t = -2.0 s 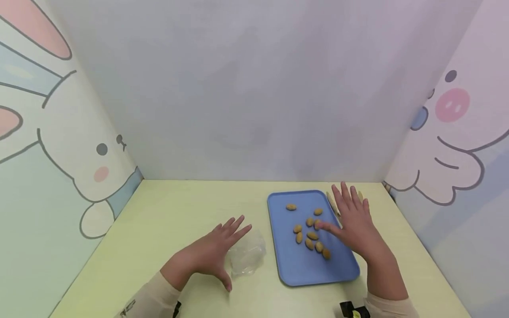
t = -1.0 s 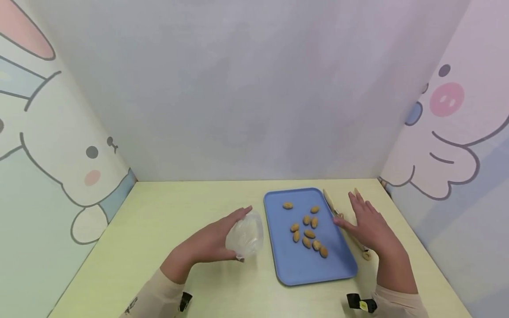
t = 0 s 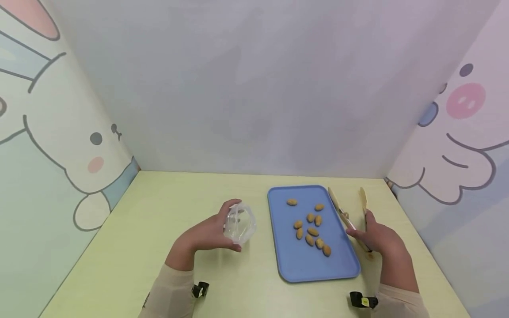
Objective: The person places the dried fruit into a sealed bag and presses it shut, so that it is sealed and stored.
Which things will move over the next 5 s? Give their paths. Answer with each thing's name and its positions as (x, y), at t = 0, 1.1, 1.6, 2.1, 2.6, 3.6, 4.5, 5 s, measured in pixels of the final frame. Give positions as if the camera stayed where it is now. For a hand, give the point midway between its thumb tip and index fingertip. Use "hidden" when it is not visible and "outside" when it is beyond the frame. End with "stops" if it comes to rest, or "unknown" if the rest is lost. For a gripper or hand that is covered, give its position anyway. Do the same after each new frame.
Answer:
small clear plastic container: (240, 223) (237, 231) stops
cream-tipped metal tongs: (355, 218) (358, 218) (362, 217) (366, 196) (365, 194) (338, 207) (338, 215) (339, 219)
left hand: (240, 227) (236, 235) stops
right hand: (363, 222) (372, 229) (376, 225) (378, 206) (372, 209) (346, 217) (349, 227) (351, 230)

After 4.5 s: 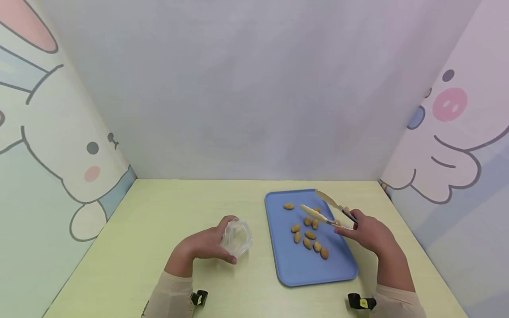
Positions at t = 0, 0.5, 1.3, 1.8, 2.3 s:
right hand: (346, 228) (348, 231) (347, 240) (349, 241) (352, 236)

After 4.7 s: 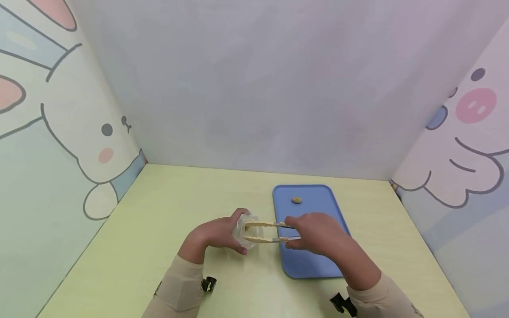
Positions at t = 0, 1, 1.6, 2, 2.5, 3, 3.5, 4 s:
cream-tipped metal tongs: (275, 232) (295, 221) (300, 222) (310, 219) (327, 214) (338, 217) (345, 227) (347, 228)
right hand: (289, 244) (310, 235) (312, 235) (324, 236) (338, 229) (351, 231) (359, 237) (362, 239)

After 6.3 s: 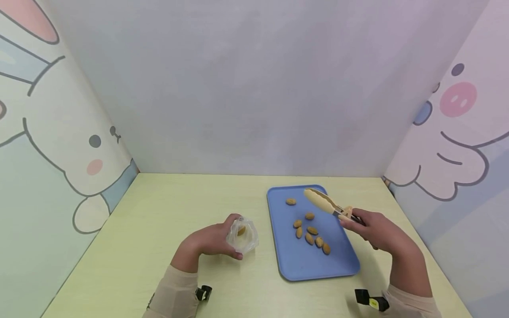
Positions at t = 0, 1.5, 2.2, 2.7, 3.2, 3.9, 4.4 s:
cream-tipped metal tongs: (336, 209) (322, 209) (305, 216) (291, 223) (279, 229) (274, 232) (279, 228)
almond: (312, 193) (296, 196) (279, 206) (264, 216) (254, 226) (249, 231) (242, 237)
right hand: (351, 228) (340, 228) (323, 233) (308, 239) (298, 242) (293, 243) (298, 242)

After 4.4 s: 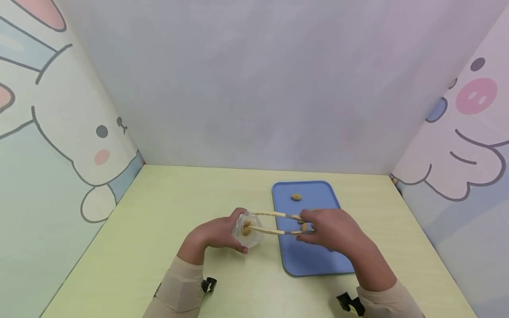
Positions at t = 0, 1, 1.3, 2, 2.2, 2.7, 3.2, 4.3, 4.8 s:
cream-tipped metal tongs: (285, 224) (321, 207) (328, 205) (335, 212) (336, 214) (338, 217) (339, 220) (340, 223) (341, 214)
almond: (316, 212) (316, 212) (316, 212) (316, 212) (316, 212) (316, 212) (316, 212) (320, 213) (318, 201)
right hand: (304, 238) (334, 223) (340, 219) (350, 229) (351, 231) (352, 234) (353, 236) (353, 234) (354, 232)

